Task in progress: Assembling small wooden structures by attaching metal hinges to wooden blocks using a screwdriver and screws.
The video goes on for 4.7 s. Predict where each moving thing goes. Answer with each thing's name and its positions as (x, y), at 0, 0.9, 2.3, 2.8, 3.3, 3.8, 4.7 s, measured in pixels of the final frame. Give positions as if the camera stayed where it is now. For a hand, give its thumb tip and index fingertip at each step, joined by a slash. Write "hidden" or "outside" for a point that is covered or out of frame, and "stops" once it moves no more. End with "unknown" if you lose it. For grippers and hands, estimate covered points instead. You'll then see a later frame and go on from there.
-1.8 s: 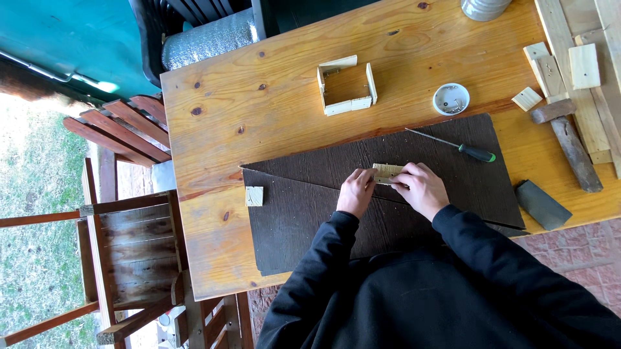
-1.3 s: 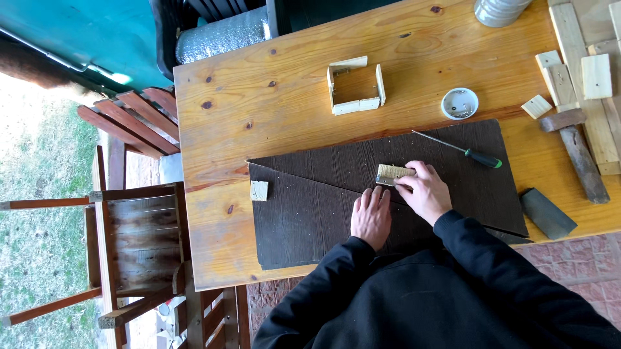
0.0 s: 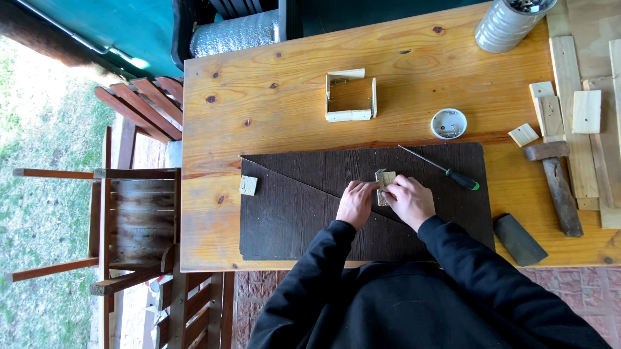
left hand: (370, 194)/(380, 187) (378, 191)/(379, 177) (380, 192)/(377, 172) (381, 193)/(377, 174) (381, 191)/(377, 174) (379, 191)/(377, 174) (377, 183)/(376, 179)
right hand: (386, 195)/(388, 194) (462, 116)/(460, 115) (388, 175)/(385, 172) (379, 180)/(378, 177) (377, 182)/(380, 178) (376, 182)/(379, 179) (382, 188)/(381, 180)

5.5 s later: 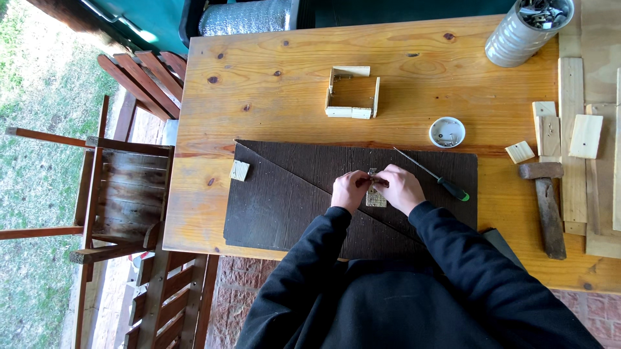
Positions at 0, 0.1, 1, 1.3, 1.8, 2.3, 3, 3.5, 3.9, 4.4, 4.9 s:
green and black screwdriver: (441, 181) (441, 181) (442, 180) (451, 164) (392, 168) (385, 169) (380, 169) (371, 171) stops
right hand: (376, 186)/(375, 180) (376, 185)/(375, 180) (441, 191)/(449, 173) (458, 177)/(463, 162) (394, 169)/(393, 157) (383, 171)/(384, 156) (381, 167)/(374, 147) (375, 170)/(364, 152) (369, 173)/(361, 156) (375, 168)/(360, 145) (365, 176)/(355, 157)

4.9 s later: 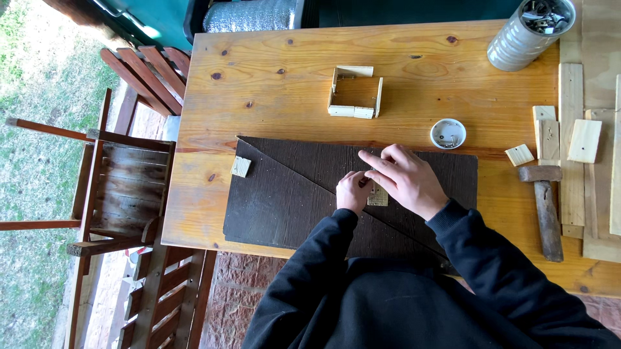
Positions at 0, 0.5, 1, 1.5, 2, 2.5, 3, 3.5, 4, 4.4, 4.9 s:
green and black screwdriver: (376, 166) (374, 168) (374, 170) (378, 166) (379, 167) (379, 167) (384, 160) (386, 158) (385, 159) (381, 164) (378, 160)
left hand: (370, 182)/(369, 178) (372, 181)/(371, 177) (373, 182)/(371, 177) (372, 189)/(369, 184) (372, 190)/(371, 184) (378, 198)/(373, 190) (387, 209)/(377, 188) (388, 212)/(373, 189) (387, 210)/(380, 187) stops
right hand: (370, 173)/(361, 154) (371, 167)/(354, 139) (373, 166)/(358, 141) (382, 166)/(366, 148) (374, 175)/(359, 159) (381, 166)/(371, 151) (389, 161)/(376, 148) (389, 160)/(378, 148) (389, 161)/(377, 147) (386, 165)/(372, 152) (376, 160)/(373, 147)

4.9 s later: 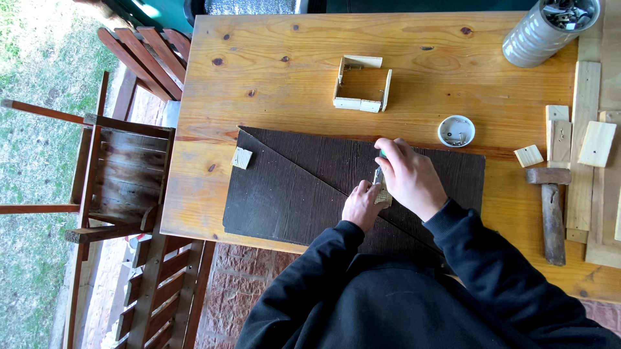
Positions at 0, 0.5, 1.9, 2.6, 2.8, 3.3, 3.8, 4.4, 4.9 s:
green and black screwdriver: (381, 159) (383, 168) (376, 152) (389, 155) (379, 159) (373, 148) (380, 152) (468, 177) (440, 191)
right hand: (379, 159)/(377, 146) (383, 163)/(374, 143) (377, 163)/(374, 149) (395, 155)/(383, 131) (385, 163)/(367, 138) (374, 163)/(365, 145) (376, 161)/(378, 147) (465, 192)/(479, 189) (431, 207)/(438, 192)

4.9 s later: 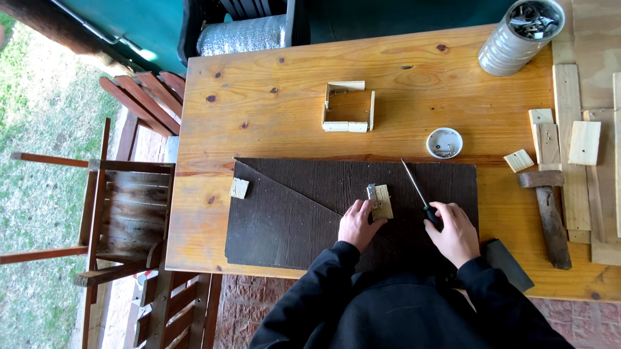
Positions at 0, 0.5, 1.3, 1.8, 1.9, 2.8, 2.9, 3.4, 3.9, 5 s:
green and black screwdriver: (428, 209) (418, 201) (418, 201) (418, 201) (418, 201) (418, 201) (418, 201) (424, 207) (430, 188) (355, 217)
left hand: (386, 222)/(374, 200) (385, 222)/(372, 201) (378, 216)/(370, 199) (376, 216)/(369, 200) (376, 216)/(369, 199) (377, 216)/(370, 199) (376, 216)/(370, 199) (376, 211)/(371, 200) (374, 207)/(372, 202) (372, 208)/(371, 202)
right hand: (427, 222)/(432, 207) (456, 146)/(458, 145) (437, 137)/(440, 135) (377, 203)/(373, 202) (377, 205)/(374, 204) (376, 207)/(375, 207) (375, 206)/(376, 205) (421, 223)/(432, 207) (442, 191)/(449, 169) (373, 207)/(363, 188)

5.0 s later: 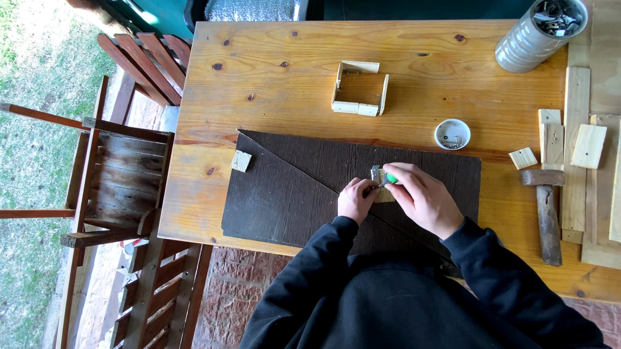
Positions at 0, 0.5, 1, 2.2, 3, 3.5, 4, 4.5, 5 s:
green and black screwdriver: (387, 180) (383, 184) (377, 185) (383, 171) (388, 179) (385, 171) (382, 175) (401, 177) (402, 180)
left hand: (377, 191)/(376, 186) (378, 191)/(378, 183) (378, 191)/(378, 184) (380, 198)/(380, 184) (382, 199)/(381, 183) (381, 198)/(381, 183) (382, 196)/(381, 184) (375, 193)/(385, 150) (376, 195)/(388, 170)
right hand: (388, 184)/(381, 164) (385, 188)/(377, 174) (387, 186)/(371, 175) (382, 177)/(381, 160) (396, 182)/(379, 161) (390, 180)/(382, 164) (385, 184)/(377, 168) (403, 184)/(388, 170) (401, 189)/(385, 175)

